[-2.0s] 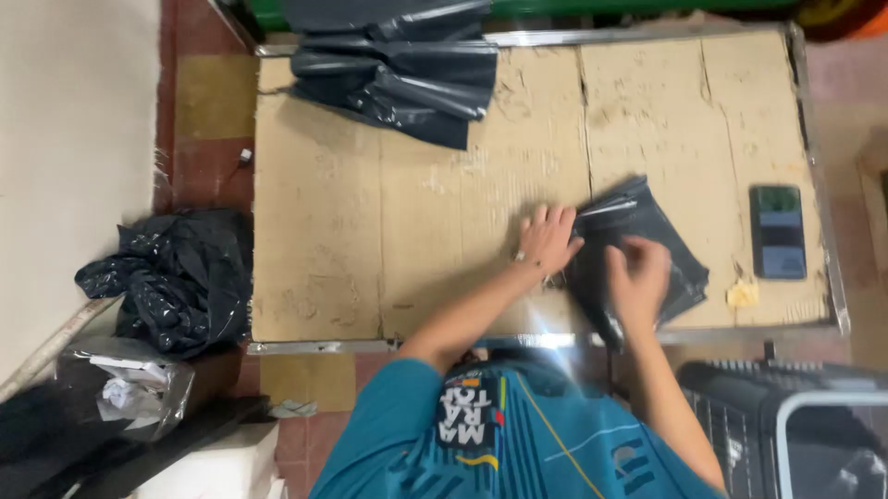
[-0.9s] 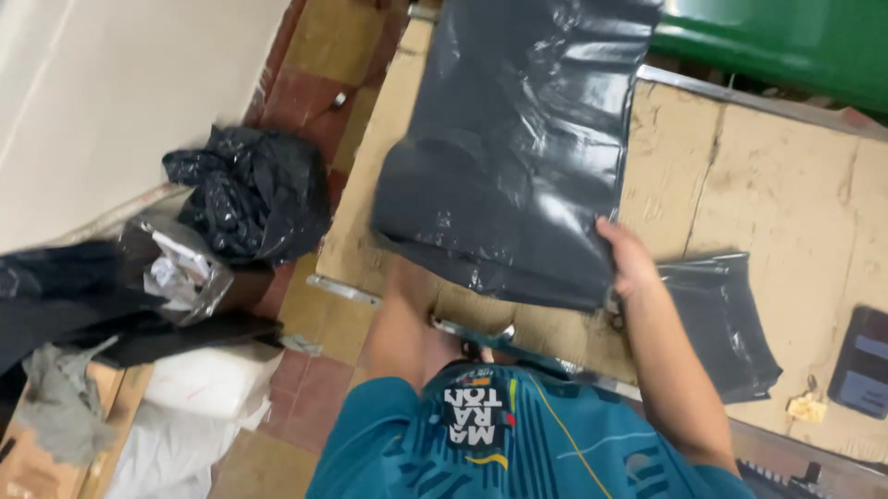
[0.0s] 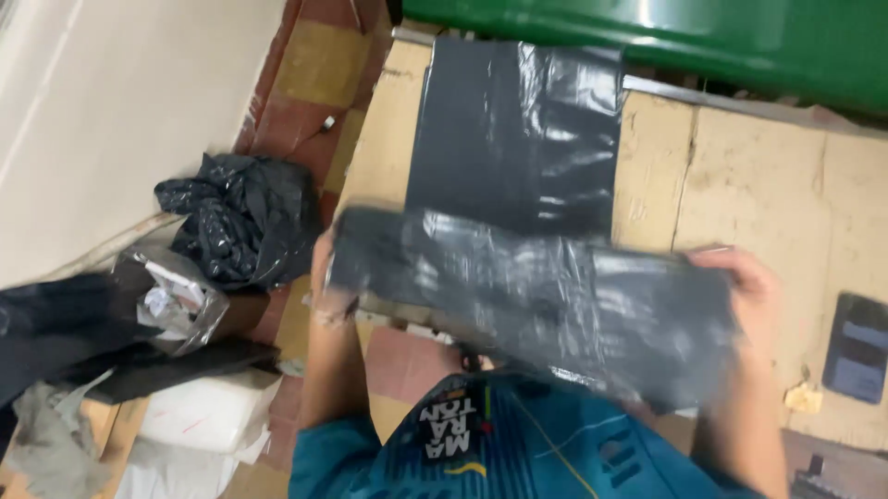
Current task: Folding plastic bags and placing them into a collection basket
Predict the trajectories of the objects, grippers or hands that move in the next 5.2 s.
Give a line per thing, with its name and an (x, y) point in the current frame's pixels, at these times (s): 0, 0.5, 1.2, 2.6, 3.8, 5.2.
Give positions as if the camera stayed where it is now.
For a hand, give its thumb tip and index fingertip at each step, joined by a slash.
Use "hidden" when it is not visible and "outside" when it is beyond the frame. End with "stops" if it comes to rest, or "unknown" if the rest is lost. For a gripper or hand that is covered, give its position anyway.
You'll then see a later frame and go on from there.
black plastic bag: (686, 318) (686, 318) (686, 318) (686, 318) (686, 318) (758, 375)
black plastic bag: (520, 236) (521, 178) (526, 167) (510, 222) (523, 264) (779, 364)
left hand: (372, 257)/(406, 215) (447, 118)/(437, 88) (473, 137)/(476, 121) (399, 253)/(405, 254) (458, 219)/(461, 239) (687, 261)/(682, 257)
right hand: (716, 291)/(696, 260) (607, 101)/(632, 87) (642, 132)/(661, 116) (588, 298)/(580, 296) (557, 322)/(542, 328) (852, 440)/(845, 450)

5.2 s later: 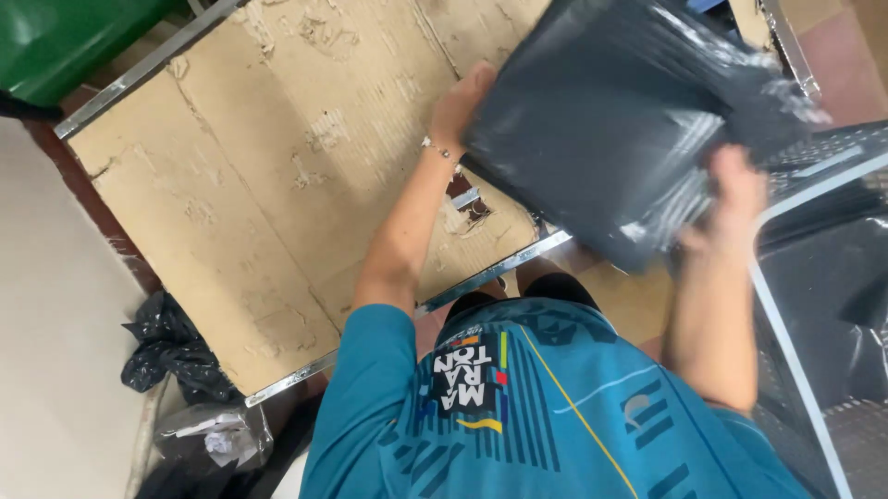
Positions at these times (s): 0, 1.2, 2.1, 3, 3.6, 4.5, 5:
black plastic bag: (631, 132) (559, 120) outside hidden hidden hidden hidden
black plastic bag: (624, 122) (561, 111) outside hidden hidden hidden hidden
black plastic bag: hidden hidden (159, 25) (159, 25) (178, 8) (174, 10) (268, 106)
left hand: (492, 84)/(486, 83) (512, 113)/(494, 77) (671, 221)/(676, 175) (440, 248)/(435, 231) (352, 338)/(350, 330) (343, 192)/(345, 183) (288, 206)/(307, 205)
right hand: (719, 149)/(720, 162) (514, 205)/(533, 148) outside outside (290, 27)/(297, 21) (232, 69)/(245, 57) (343, 126)/(366, 124)

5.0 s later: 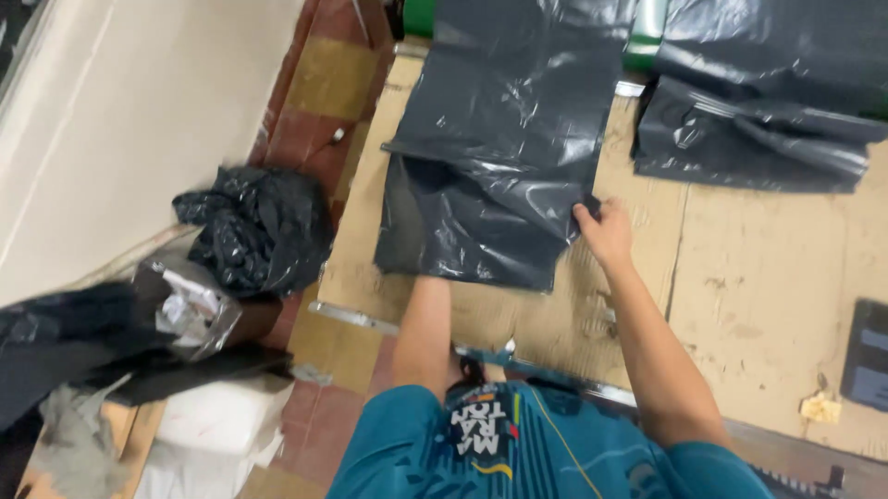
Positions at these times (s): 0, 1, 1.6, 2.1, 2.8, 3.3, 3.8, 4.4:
black plastic bag: (502, 146) (480, 178) (476, 190) (497, 180) (499, 197) (512, 167) (506, 172) (503, 218)
left hand: (482, 213)/(490, 223) (458, 171)/(455, 175) (395, 272)/(391, 251) (370, 259)/(373, 248) (354, 126)/(378, 115) (438, 121)/(422, 113) (512, 153)/(513, 147) (410, 154)/(409, 150)
right hand: (576, 204)/(585, 215) (552, 254)/(560, 251) (528, 268)/(537, 235) (557, 258)/(557, 245) (647, 195)/(654, 189) (593, 97)/(618, 81) (601, 83)/(609, 70) (582, 273)/(563, 253)

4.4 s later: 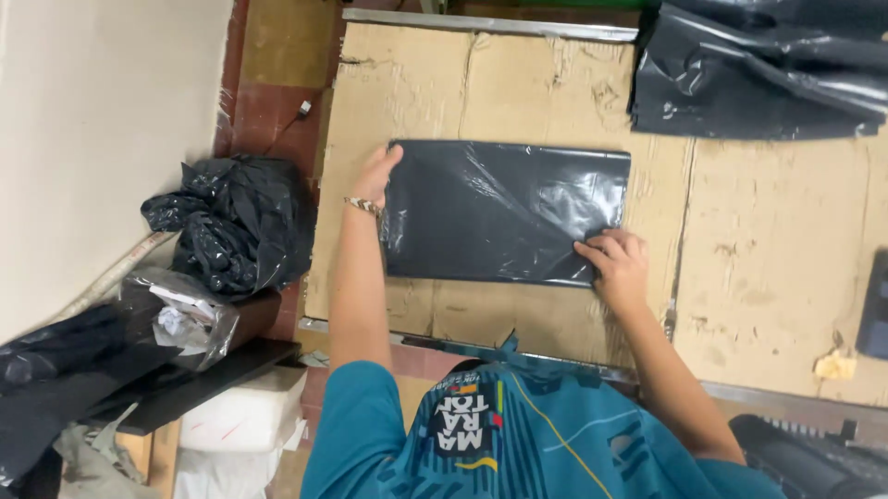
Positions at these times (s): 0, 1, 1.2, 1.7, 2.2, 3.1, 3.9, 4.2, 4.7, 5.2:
black plastic bag: (505, 212) (526, 255) (536, 264) (455, 238) stops
black plastic bag: (763, 69) (763, 69) (763, 69) (744, 23) outside (741, 182) (737, 211) (658, 172) (674, 175) (665, 238)
left hand: (391, 148)/(389, 141) (453, 210)/(448, 211) (469, 228)/(452, 220) (572, 99)/(555, 84) (637, 58)/(609, 46) (604, 220)/(589, 179) (615, 80)/(658, 106) (583, 56)/(581, 57) (682, 150)/(689, 146) (555, 128)/(577, 138)
right hand: (598, 266)/(576, 247) (551, 291)/(539, 285) (564, 294)/(549, 295) (835, 132)/(866, 117) (823, 116)/(841, 106) (847, 270)/outside outside (774, 116)/(816, 112) (800, 76)/(812, 70) (777, 286)/(767, 289)

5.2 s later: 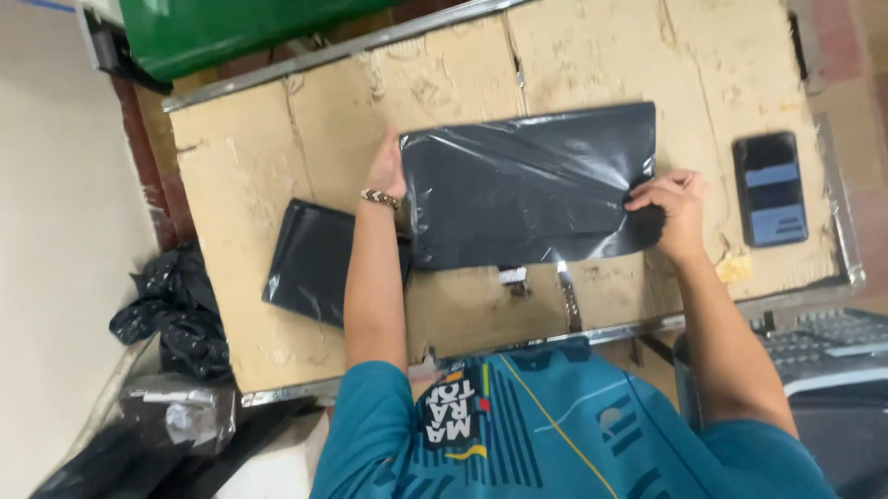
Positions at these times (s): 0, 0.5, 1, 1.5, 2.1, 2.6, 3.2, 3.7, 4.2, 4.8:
black plastic bag: (326, 263) (326, 263) (326, 263) (326, 263) (350, 264) (386, 310) outside hidden hidden hidden
black plastic bag: (530, 187) (539, 190) (620, 192) (617, 246) (337, 271) (386, 313) outside hidden hidden hidden
black plastic bag: hidden hidden hidden hidden hidden hidden hidden hidden outside (298, 231)
black plastic bag: hidden hidden hidden hidden hidden hidden hidden hidden outside (424, 412)
left hand: (392, 121)/(422, 120) (487, 265)/(478, 259) (549, 126)/(554, 171) (573, 231)/(569, 215) (300, 243)/(271, 242) (348, 306)/(346, 293) (388, 306)/(378, 289) (323, 182)/(331, 179) (264, 105)/(274, 108) (318, 391)/(326, 378)
right hand: (636, 198)/(627, 206) (533, 266)/(522, 233) (629, 264)/(626, 260) (606, 264)/(626, 245) (382, 292)/(387, 278) (427, 286)/(422, 242) outside (709, 294)/(707, 287) (549, 2)/(535, 8) (524, 333)/(508, 337)

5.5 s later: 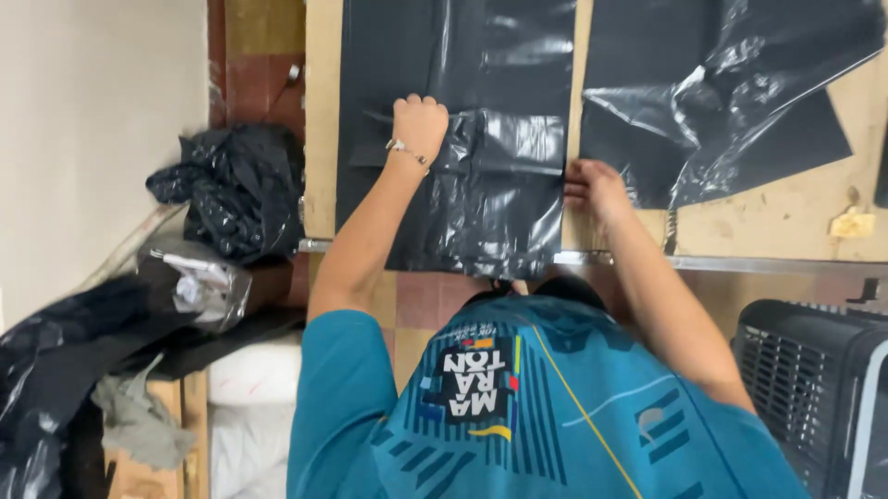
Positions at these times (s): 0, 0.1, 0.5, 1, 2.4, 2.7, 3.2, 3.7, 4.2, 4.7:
black plastic bag: (455, 132) (462, 139) (459, 149) (456, 160) (446, 129) (482, 185) (473, 47) (483, 43) (481, 38) (498, 111)
left hand: (438, 114)/(439, 117) (431, 141)/(432, 141) (436, 247)/(433, 237) (443, 247)/(447, 220) (374, 264)/(383, 243) (332, 359)/(354, 326) outside (375, 23)/(365, 25) (466, 32)/(464, 24) (367, 66)/(388, 68)
right hand: (581, 165)/(572, 164) (580, 160)/(570, 164) (549, 136)/(565, 144) (541, 136)/(565, 145) (521, 184)/(551, 140) (626, 273)/(617, 250) (641, 7)/(650, 0) outside outside (613, 131)/(599, 126)

